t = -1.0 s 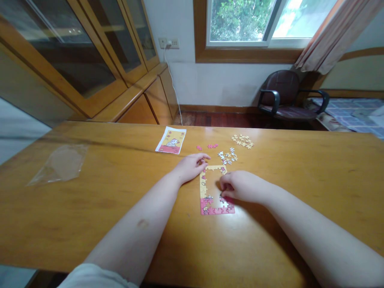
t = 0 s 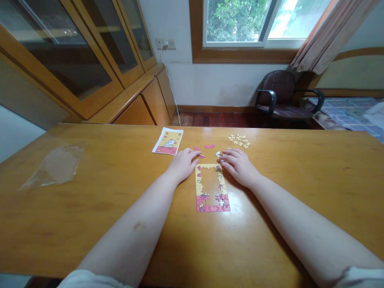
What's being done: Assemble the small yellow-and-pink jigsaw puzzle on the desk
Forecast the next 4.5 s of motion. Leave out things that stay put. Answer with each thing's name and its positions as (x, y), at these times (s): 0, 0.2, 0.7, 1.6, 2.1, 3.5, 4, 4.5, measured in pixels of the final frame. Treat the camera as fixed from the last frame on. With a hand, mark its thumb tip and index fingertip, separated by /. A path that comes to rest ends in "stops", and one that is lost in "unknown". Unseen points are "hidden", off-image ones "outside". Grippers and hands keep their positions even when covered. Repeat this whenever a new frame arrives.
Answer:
pink-and-white puzzle piece: (202, 156) (200, 157) (195, 157) (210, 170) (210, 183) (212, 196) stops
left hand: (198, 160)/(201, 155) (197, 159)/(200, 157) (194, 158)/(194, 159) (209, 171)/(209, 166) (207, 168)/(209, 164) (205, 168)/(206, 167) stops
right hand: (223, 163)/(219, 159) (223, 162)/(220, 160) (225, 161)/(221, 161) (215, 178)/(211, 174) (214, 186)/(211, 187) (216, 202)/(218, 204) (221, 197)/(224, 203) (219, 200)/(220, 200)

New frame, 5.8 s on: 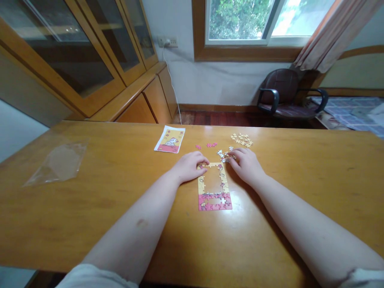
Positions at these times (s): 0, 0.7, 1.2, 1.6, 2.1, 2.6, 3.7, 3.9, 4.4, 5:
partly assembled yellow-and-pink jigsaw puzzle: (214, 186) (205, 175) stops
yellow-and-white puzzle piece: hidden hidden (234, 156) (233, 156) (234, 156) (233, 158) (230, 167) (222, 169) (211, 178) (211, 180)
left hand: (205, 169)/(208, 166) (195, 158)/(199, 157) stops
right hand: (229, 158)/(228, 157) (229, 160)/(225, 159) (242, 152)/(238, 150) (238, 155)/(235, 155) (240, 157)/(234, 158) (237, 161)/(232, 158) (233, 171)/(233, 170) (225, 171)/(225, 172) (215, 180)/(212, 181) (216, 187)/(214, 187)

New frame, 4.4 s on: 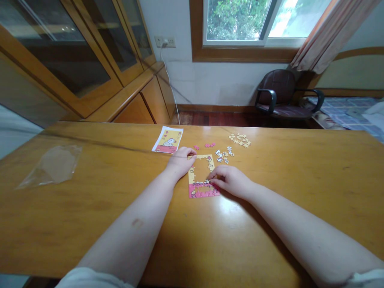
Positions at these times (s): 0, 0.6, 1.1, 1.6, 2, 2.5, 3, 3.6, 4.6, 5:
pink puzzle piece: (212, 145) (212, 145) (212, 145) (212, 145) (212, 145) (212, 145) (212, 145) (212, 145) (213, 144) (215, 178)
right hand: (213, 181)/(209, 181) (214, 188)/(212, 188) (213, 186)/(213, 185) (211, 182)/(208, 175) (213, 180)/(207, 179) (215, 183)/(210, 183) (214, 182)/(208, 181) (215, 144)/(210, 141) (215, 148)/(212, 146) (218, 181)/(214, 181)

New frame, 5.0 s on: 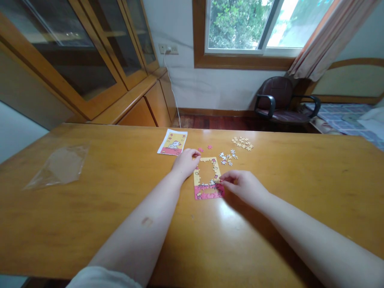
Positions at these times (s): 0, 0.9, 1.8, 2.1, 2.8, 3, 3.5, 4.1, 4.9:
pink puzzle piece: (221, 180) (225, 185) (225, 185) (225, 185) (223, 186) (222, 187) (222, 189) (219, 192) (216, 191)
right hand: (223, 182)/(219, 183) (228, 185)/(230, 192) (228, 188)/(226, 191) (229, 187)/(226, 189) (227, 191)/(225, 192) (226, 192)/(224, 193) (226, 192)/(224, 195) (224, 199)/(219, 198) (222, 201)/(215, 192)

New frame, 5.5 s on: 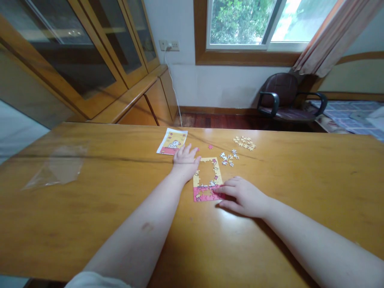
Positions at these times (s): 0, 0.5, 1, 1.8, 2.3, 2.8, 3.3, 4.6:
pink puzzle piece: (197, 150) (192, 153) (192, 154) (192, 154) (213, 164) (222, 180) (225, 182) (203, 196)
left hand: (198, 157)/(197, 150) (192, 155)/(193, 154) (191, 155)/(192, 156) (190, 155)/(192, 156) (213, 164)/(214, 163) (225, 180)/(217, 176) (226, 183)/(218, 179) (202, 162)/(205, 158)
right hand: (220, 206)/(214, 193) (221, 203)/(215, 193) (220, 202)/(216, 196) (224, 195)/(223, 197) (228, 180)/(229, 177) (225, 187)/(230, 184) (226, 187)/(226, 186) (206, 200)/(204, 201)

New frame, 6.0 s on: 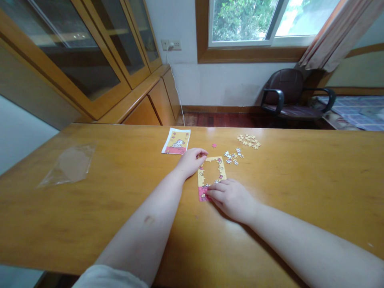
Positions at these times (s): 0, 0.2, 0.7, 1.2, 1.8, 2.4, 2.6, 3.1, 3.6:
right hand: (210, 197)/(207, 196) (210, 197)/(207, 196) (216, 193)/(213, 192) (214, 197)/(209, 196) (209, 200)/(206, 197) (220, 147)/(215, 146) (214, 146)/(211, 145) (215, 149)/(213, 148) (215, 150)/(214, 150)

